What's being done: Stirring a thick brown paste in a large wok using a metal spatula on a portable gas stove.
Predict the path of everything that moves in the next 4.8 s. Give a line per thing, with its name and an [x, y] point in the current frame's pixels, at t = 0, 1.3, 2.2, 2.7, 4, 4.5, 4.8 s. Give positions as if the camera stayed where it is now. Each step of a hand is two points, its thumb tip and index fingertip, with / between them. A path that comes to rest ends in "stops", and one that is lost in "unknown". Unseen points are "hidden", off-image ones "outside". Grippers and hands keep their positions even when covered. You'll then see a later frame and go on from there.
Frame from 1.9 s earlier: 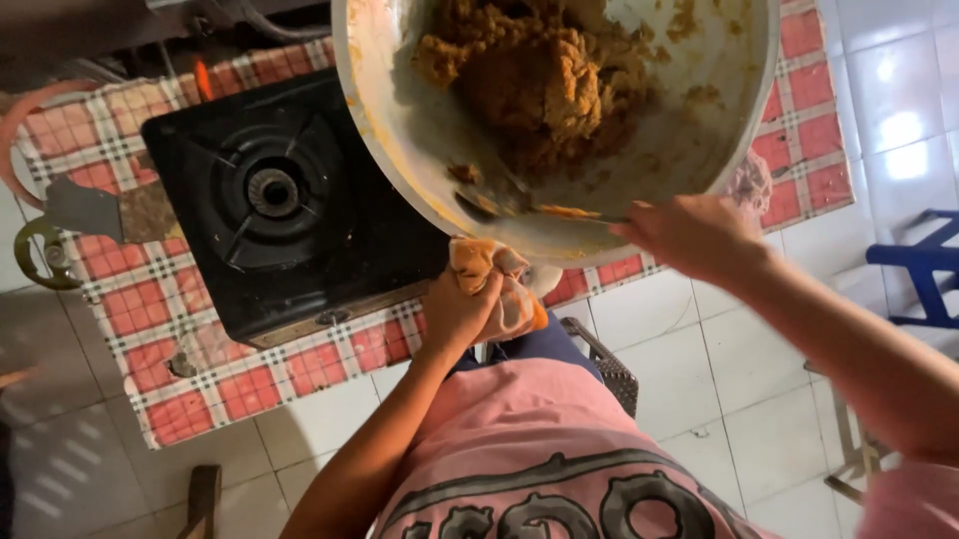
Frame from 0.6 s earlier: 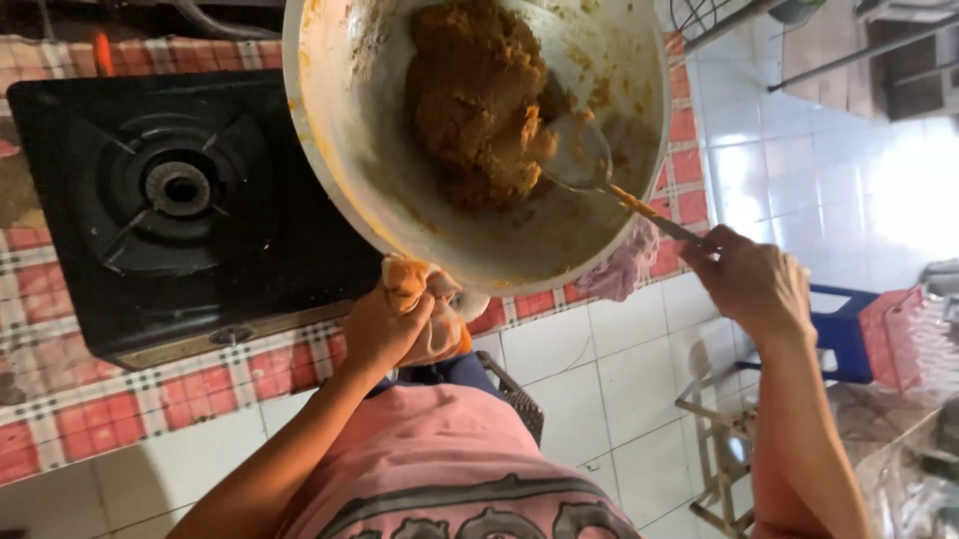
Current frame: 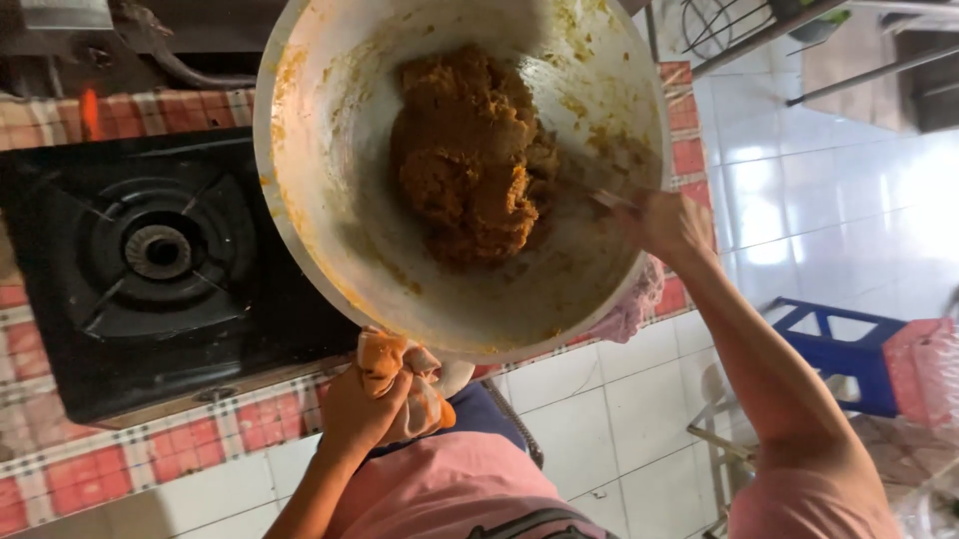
long metal spatula: [596, 193] [616, 208] [553, 242] [582, 212] [589, 186] [588, 244] [510, 216]
thick brown paste: [472, 153] [463, 207] [460, 189] [460, 194] [457, 181] [467, 168] [461, 169]
left hand: [404, 372]/[389, 391] [398, 361]/[385, 368] [397, 368]/[386, 373] [398, 366]/[384, 373] [395, 367]/[380, 365] [399, 370]/[382, 373] [405, 372]/[386, 376]
right hand: [618, 203]/[633, 209] [655, 280]/[661, 294] [590, 301]/[582, 283] [620, 286]/[615, 260] [654, 243]/[660, 246] [620, 251]/[632, 268] [539, 257]/[546, 259]

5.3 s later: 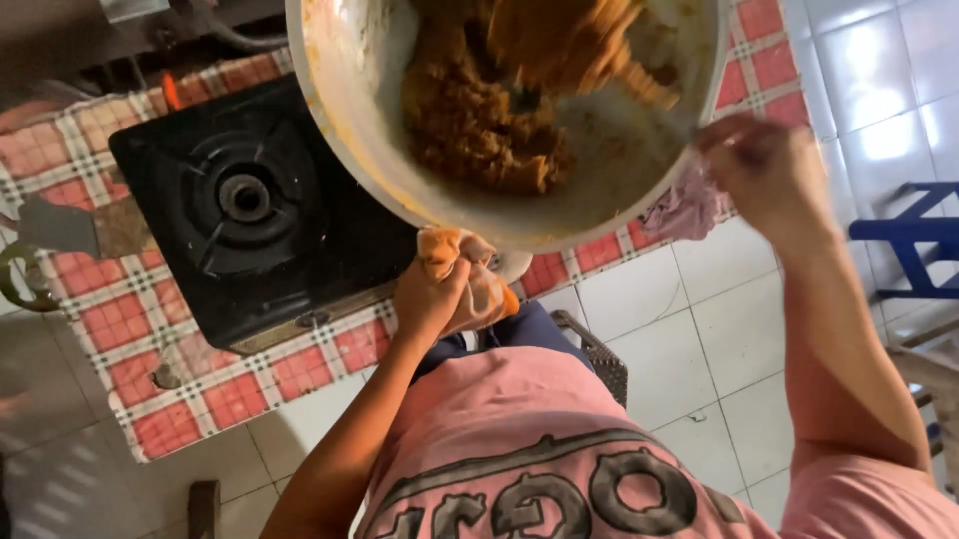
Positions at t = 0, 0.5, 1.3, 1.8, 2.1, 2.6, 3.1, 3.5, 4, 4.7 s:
long metal spatula: [641, 84] [612, 64] [639, 113] [754, 89] [637, 61] [664, 61] outside [593, 60] [670, 40] [639, 184]
thick brown paste: [494, 93] [485, 78] [487, 80] [496, 76] [497, 73] [500, 39] [490, 72] [493, 74] [504, 71] [503, 86]
left hand: [462, 264]/[444, 275] [463, 264]/[448, 273] [465, 268]/[449, 273] [462, 274]/[447, 280] [463, 276]/[452, 288] [460, 277]/[442, 283] [463, 279]/[459, 295] [460, 278]/[449, 288] [459, 277]/[451, 288] [461, 275]/[449, 278]
right hand: [705, 158]/[699, 154] [660, 139]/[663, 125] [702, 170]/[708, 183] [850, 105]/[859, 150] [692, 68]/[703, 98] [745, 100]/[781, 132] [643, 2]/[680, 28] [669, 83]/[689, 78] [757, 71]/[792, 81] [700, 202]/[661, 195]

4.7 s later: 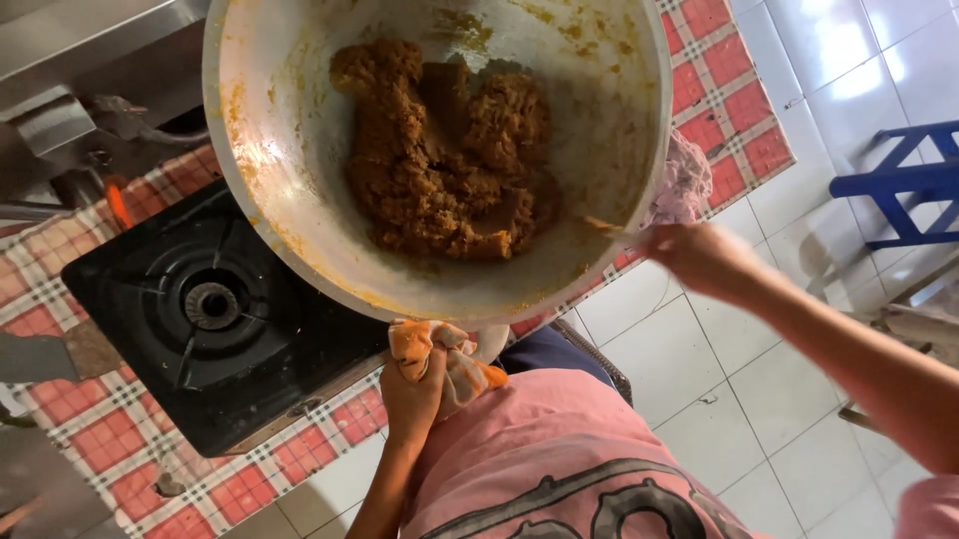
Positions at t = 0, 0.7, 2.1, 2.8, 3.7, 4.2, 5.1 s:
long metal spatula: [602, 228] [540, 220] [516, 59] [561, 227] [509, 139] [507, 147] [611, 157]
right hand: [666, 242]/[626, 236] [593, 262]/[588, 262] [598, 99]/[579, 78] [621, 213]/[629, 224] [588, 207]/[574, 178] [572, 209]/[574, 201] [691, 204]/[714, 218]

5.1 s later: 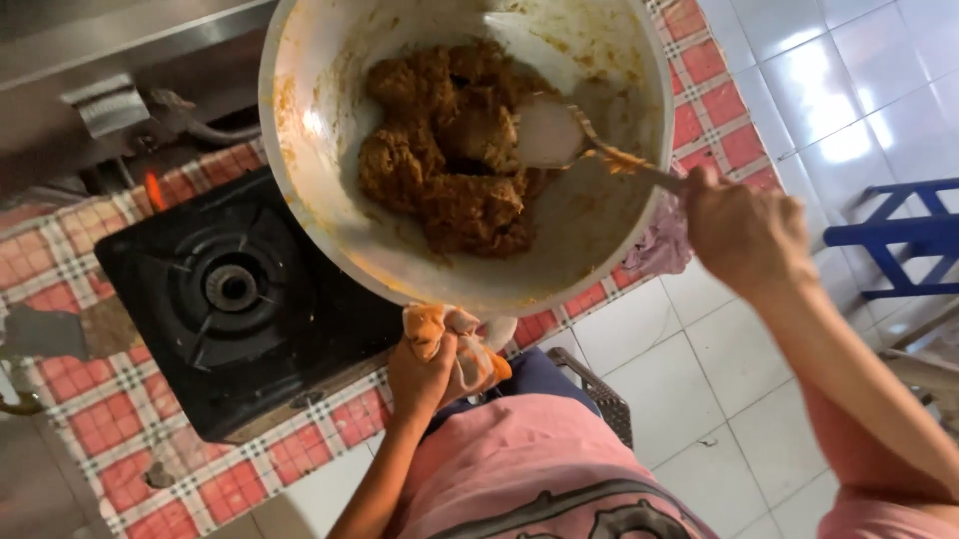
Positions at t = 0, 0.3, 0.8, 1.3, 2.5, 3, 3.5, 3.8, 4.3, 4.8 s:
long metal spatula: [617, 157] [637, 167] [550, 129] [612, 118] [571, 191] [530, 207] [605, 86] [552, 133] [563, 110] [580, 126]
right hand: [690, 200]/[711, 214] [695, 183]/[701, 203] [607, 156]/[606, 167] [709, 194]/[704, 192] [586, 196]/[605, 214] [576, 242]/[581, 242] [659, 177]/[671, 169] [620, 200]/[608, 178] [603, 188]/[612, 178] [617, 193]/[616, 191]

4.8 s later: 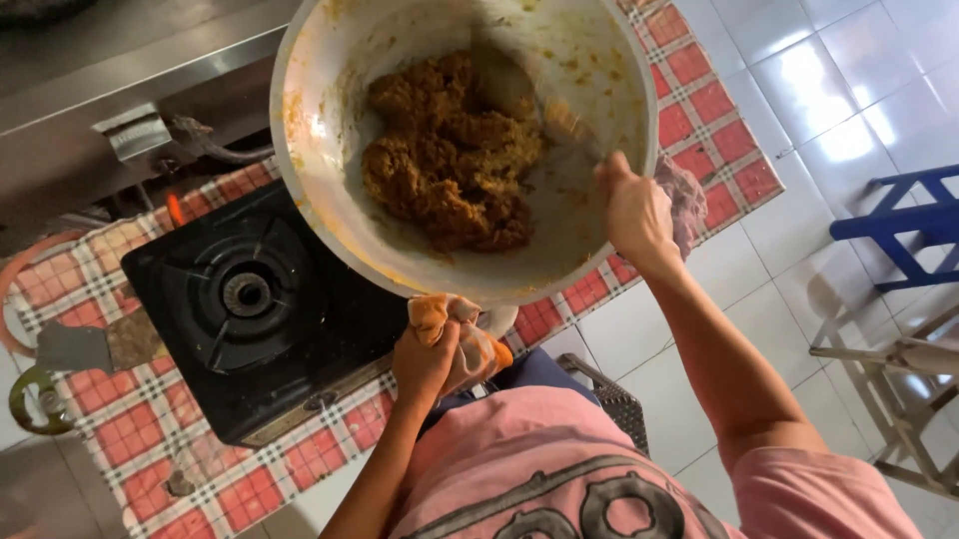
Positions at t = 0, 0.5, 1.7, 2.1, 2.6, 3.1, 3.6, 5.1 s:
long metal spatula: [563, 120] [605, 103] [603, 59] [502, 26] [505, 94] [586, 155] [551, 173] [542, 132]
thick brown paste: [453, 150] [451, 145] [443, 147] [445, 160] [451, 167] [440, 173] [447, 172] [446, 150]
right hand: [603, 180]/[603, 179] [668, 144]/[675, 152] [658, 67]/[695, 91] [533, 18]/[589, 25] [556, 74]/[574, 84] [676, 193]/[684, 208] [610, 197]/[617, 204] [570, 144]/[594, 158]

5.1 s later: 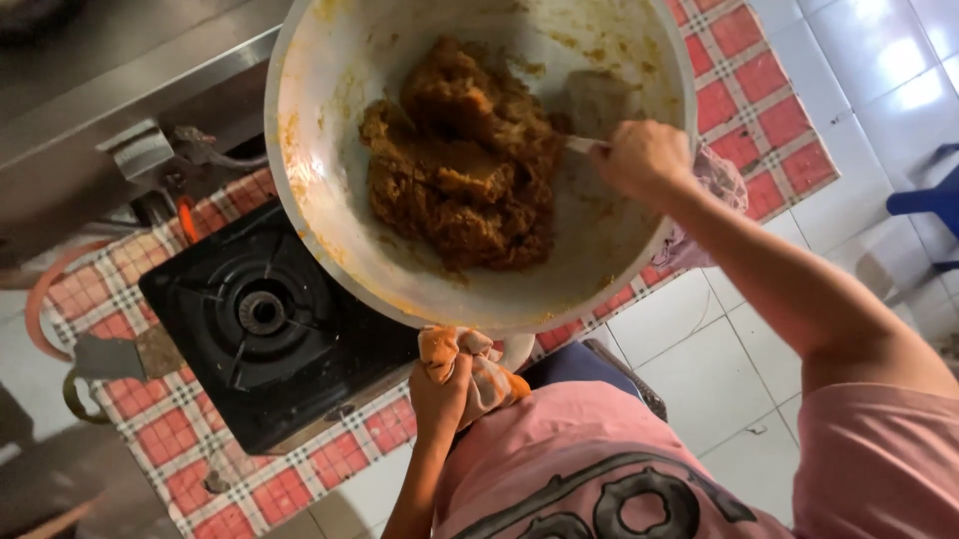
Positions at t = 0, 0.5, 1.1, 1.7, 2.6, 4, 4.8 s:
long metal spatula: [566, 141] [593, 182] [547, 154] [538, 202] [630, 205] [576, 195] [452, 209]
thick brown paste: [462, 159] [469, 176] [466, 169] [459, 171] [454, 173] [453, 169] [453, 140]
right hand: [598, 156]/[625, 169] [657, 209]/[662, 216] [592, 212]/[605, 213] [586, 249]/[599, 261] [694, 199]/[713, 167] [626, 218]/[652, 266] [490, 228]/[511, 231]

